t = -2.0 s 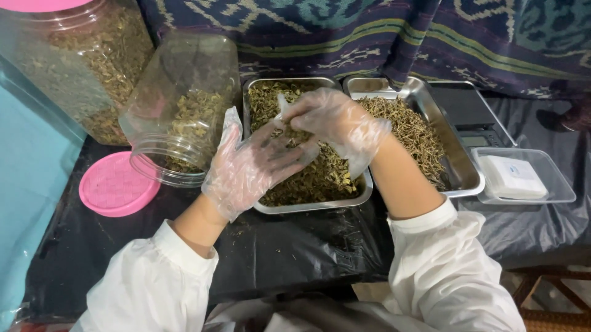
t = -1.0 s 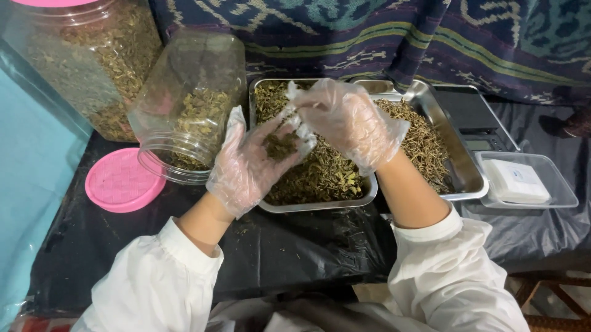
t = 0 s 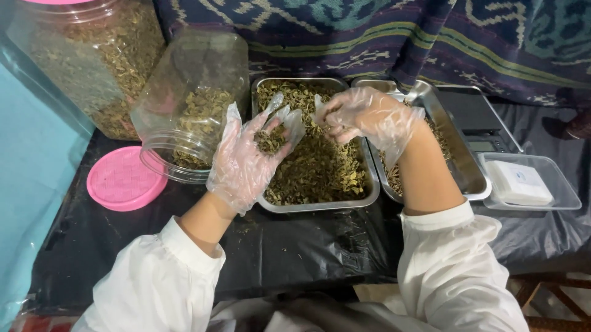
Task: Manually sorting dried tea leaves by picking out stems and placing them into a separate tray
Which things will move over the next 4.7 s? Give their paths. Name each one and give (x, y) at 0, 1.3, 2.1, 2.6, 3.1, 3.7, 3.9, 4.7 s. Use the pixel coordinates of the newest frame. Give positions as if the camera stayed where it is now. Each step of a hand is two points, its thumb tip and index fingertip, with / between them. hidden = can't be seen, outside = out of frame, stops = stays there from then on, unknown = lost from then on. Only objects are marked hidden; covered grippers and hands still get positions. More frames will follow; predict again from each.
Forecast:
right hand: (327, 122)/(319, 117) (291, 143)/(297, 110) (274, 162)/(271, 133) (313, 140)/(304, 138) (332, 123)/(329, 112) (338, 135)/(325, 131) (324, 135)/(316, 132) (337, 151)/(323, 140)

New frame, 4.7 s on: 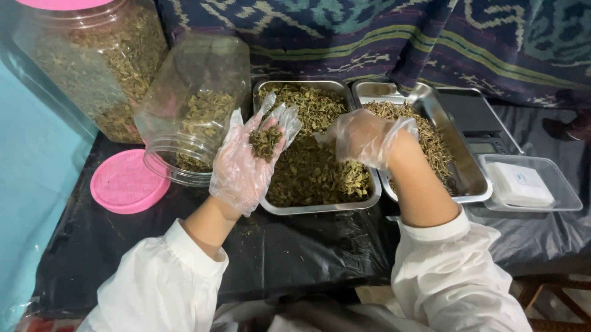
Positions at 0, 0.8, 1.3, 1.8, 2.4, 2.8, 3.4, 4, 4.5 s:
handful of dried tea leaves: (265, 142) (282, 156) (269, 147) stops
left hand: (234, 122)/(261, 109) (250, 122)/(288, 122) (246, 117)/(277, 112) (243, 117)/(274, 109) (238, 120)/(270, 113) (240, 120)/(273, 115) (238, 119)/(272, 114) (238, 117)/(272, 111) (240, 116)/(277, 108)
right hand: (338, 154)/(323, 142) (305, 128)/(291, 122) (323, 140)/(322, 128) (323, 157)/(321, 147) (349, 145)/(339, 148) (340, 165)/(329, 151) (336, 170)/(328, 146) (337, 130)/(335, 116) (319, 127)/(316, 110)

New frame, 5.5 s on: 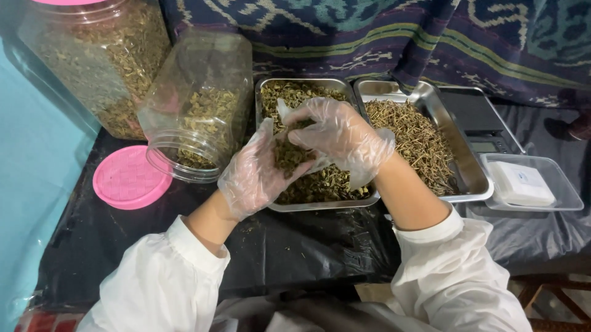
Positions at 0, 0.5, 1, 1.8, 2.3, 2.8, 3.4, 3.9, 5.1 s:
handful of dried tea leaves: (289, 154) (289, 150) (283, 152) (288, 150) (290, 147) (287, 144) (290, 158) (208, 237) hidden
left hand: (263, 118)/(301, 125) (258, 116)/(290, 120) (261, 115)/(286, 117) (261, 111)/(291, 114) (260, 105)/(287, 112) (260, 103)/(293, 110) (288, 130)/(297, 129) (209, 222)/(219, 189) (181, 111)/(197, 112)
right hand: (289, 136)/(276, 121) (303, 124)/(290, 117) (301, 133)/(292, 134) (310, 114)/(302, 114) (334, 125)/(304, 123) (327, 109)/(300, 102) (315, 106)/(320, 108) (318, 103)/(321, 109) (320, 113)/(322, 116)

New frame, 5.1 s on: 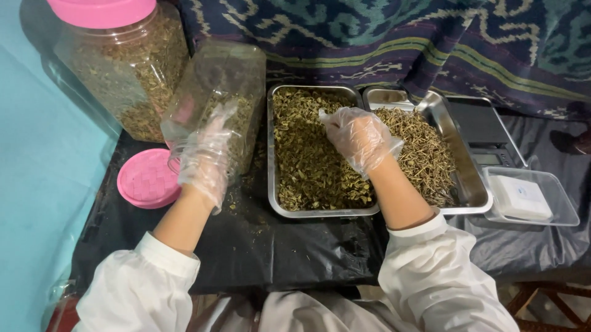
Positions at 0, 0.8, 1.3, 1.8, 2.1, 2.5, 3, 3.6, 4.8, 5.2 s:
left hand: (198, 123)/(213, 126) (210, 176)/(201, 154) (203, 202)/(189, 178) (197, 194)/(215, 172) (257, 211)/(261, 176) (259, 186)/(272, 151) (258, 133)/(277, 128) (261, 146)/(281, 141) (278, 197)/(262, 166) (263, 207)/(254, 186)
right hand: (328, 127)/(330, 128) (326, 132)/(331, 133) (326, 132)/(337, 139) (329, 136)/(325, 134) (326, 137)/(331, 138) (333, 144)/(323, 136) (327, 136)/(329, 136) (325, 138)/(326, 133) (328, 142)/(322, 137) (324, 144)/(323, 141)

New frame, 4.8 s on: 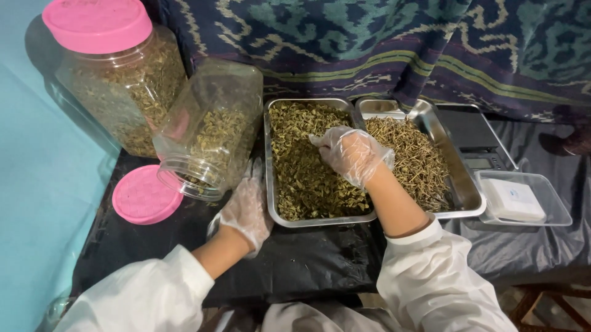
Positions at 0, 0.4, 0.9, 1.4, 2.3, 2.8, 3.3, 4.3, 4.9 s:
left hand: (275, 206)/(258, 176) (260, 216)/(250, 196) (240, 218)/(233, 216) (236, 216)/(226, 218) (313, 170)/(309, 173) (238, 204)/(265, 204) (217, 244)/(222, 237) (258, 215)/(255, 207) (231, 190)/(227, 177)

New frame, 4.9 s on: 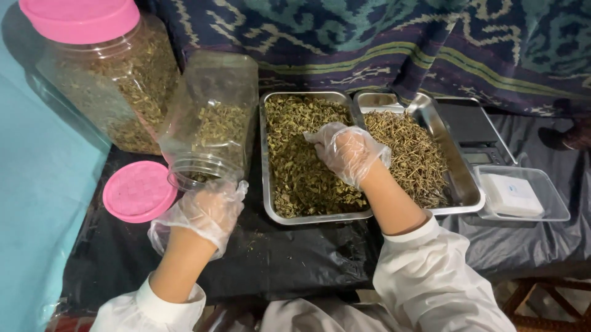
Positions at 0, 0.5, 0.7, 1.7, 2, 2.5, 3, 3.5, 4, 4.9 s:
left hand: (227, 189)/(222, 176) (214, 178)/(234, 162) (232, 183)/(252, 171) (278, 223)/(267, 221) (282, 232)/(269, 229) (299, 161)/(299, 170) (308, 115)/(312, 92) (273, 119)/(282, 103) (289, 124)/(292, 121) (293, 132)/(291, 124)
right hand: (323, 150)/(314, 146) (345, 166)/(321, 154) (310, 148)/(312, 146) (282, 167)/(274, 147) (302, 155)/(288, 150) (328, 131)/(319, 129) (334, 137)/(334, 138) (323, 128)/(327, 130) (335, 121)/(320, 121) (335, 123)/(332, 119)

